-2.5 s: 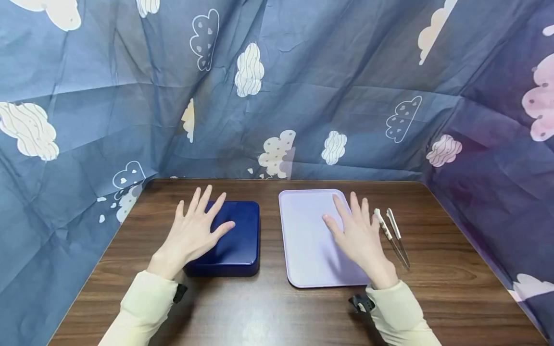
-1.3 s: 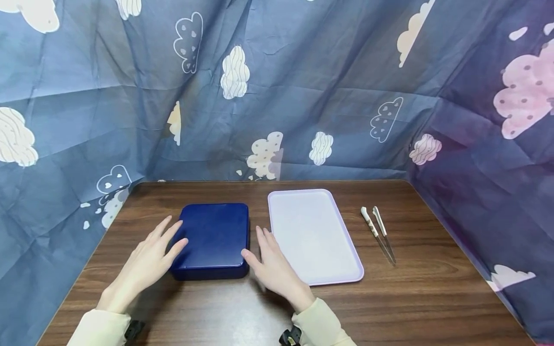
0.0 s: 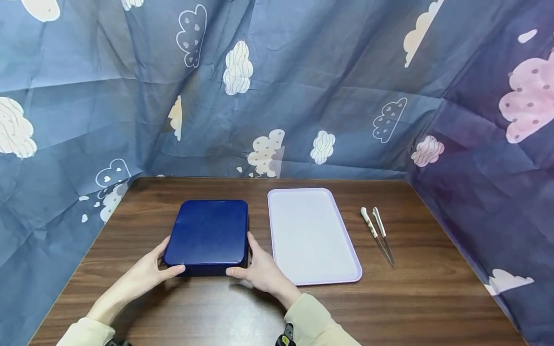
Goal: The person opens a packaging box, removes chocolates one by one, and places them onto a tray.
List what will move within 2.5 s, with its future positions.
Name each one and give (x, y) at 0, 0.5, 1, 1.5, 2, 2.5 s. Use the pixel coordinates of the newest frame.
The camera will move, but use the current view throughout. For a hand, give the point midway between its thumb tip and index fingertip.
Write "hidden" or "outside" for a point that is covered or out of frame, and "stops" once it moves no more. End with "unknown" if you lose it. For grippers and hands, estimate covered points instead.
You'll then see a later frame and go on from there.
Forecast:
dark blue square tin lid: (209, 233) (209, 233) (208, 231) (209, 230) (210, 224) (209, 205)
left hand: (187, 248) (187, 251) (187, 248) (189, 247) (189, 237) (186, 220)
right hand: (247, 249) (247, 249) (249, 247) (250, 245) (253, 233) (254, 209)

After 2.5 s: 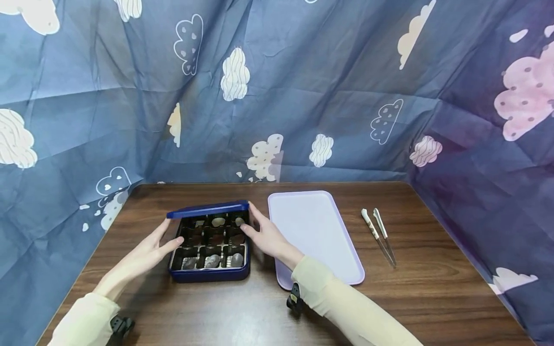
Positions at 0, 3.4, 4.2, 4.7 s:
dark blue square tin lid: (209, 210) (128, 252) stops
left hand: (186, 225) (115, 238) (162, 230) (177, 236)
right hand: (254, 213) (146, 245) (223, 219) (310, 211)

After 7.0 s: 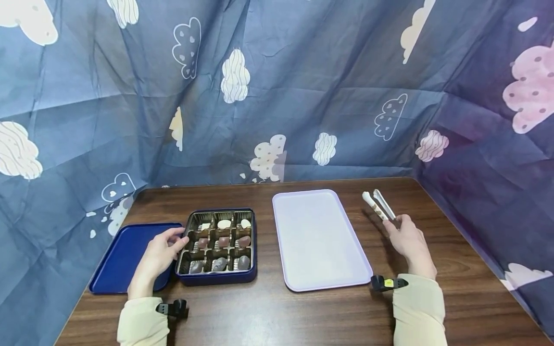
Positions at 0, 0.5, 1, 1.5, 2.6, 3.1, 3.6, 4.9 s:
white-tipped metal tongs: (387, 214) (359, 199) (317, 208) (249, 216) (206, 219) (210, 218) (222, 205) (301, 204)
square white chocolate: (204, 226) (204, 226) (204, 226) (204, 226) (204, 226) (200, 227) (202, 215) (276, 197)
right hand: (399, 220) (370, 205) (327, 208) (259, 215) (220, 213) (223, 213) (233, 206) (311, 203)

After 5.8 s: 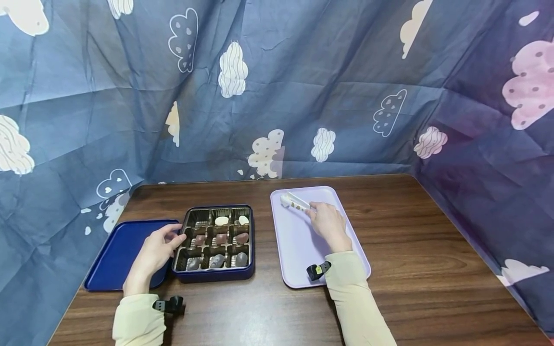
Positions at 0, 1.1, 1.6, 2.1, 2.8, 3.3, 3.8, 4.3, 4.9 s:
white-tipped metal tongs: (304, 207) (309, 190) (312, 187) (311, 180) (291, 184) (261, 192) (244, 209) (233, 211) (227, 214)
right hand: (317, 205) (320, 194) (324, 193) (323, 187) (303, 190) (277, 197) (258, 210) (249, 205) (244, 205)

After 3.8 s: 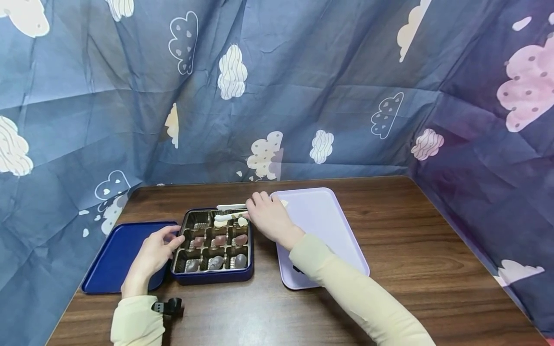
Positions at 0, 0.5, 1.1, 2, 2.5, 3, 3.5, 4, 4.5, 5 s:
white-tipped metal tongs: (243, 210) (232, 212) (226, 215) (227, 214) (236, 204) (285, 190) (317, 195) (328, 198) stops
oval white chocolate: (220, 223) (220, 223) (219, 224) (218, 222) (219, 211) (263, 191) (296, 195) (308, 200) stops
right hand: (257, 211) (248, 206) (243, 206) (243, 209) (249, 202) (296, 191) (326, 196) (335, 196) stops

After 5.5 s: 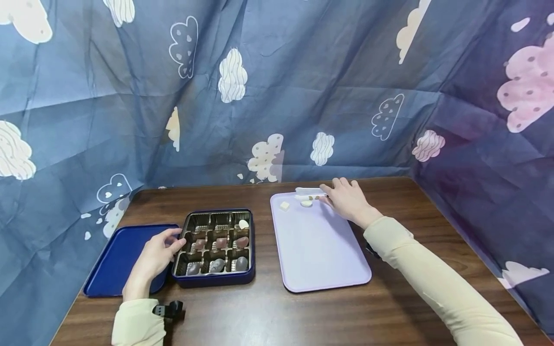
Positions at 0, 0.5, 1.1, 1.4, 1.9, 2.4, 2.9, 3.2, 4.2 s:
white-tipped metal tongs: (322, 194) (293, 193) (256, 206) (247, 210) (241, 216) (242, 218) (241, 218) (239, 218) (261, 200)
rounded white chocolate: (243, 224) (243, 224) (243, 224) (243, 224) (243, 224) (243, 224) (240, 226) (239, 225) (246, 211)
right hand: (328, 193) (303, 193) (273, 198) (262, 198) (256, 204) (257, 206) (257, 209) (255, 207) (276, 193)

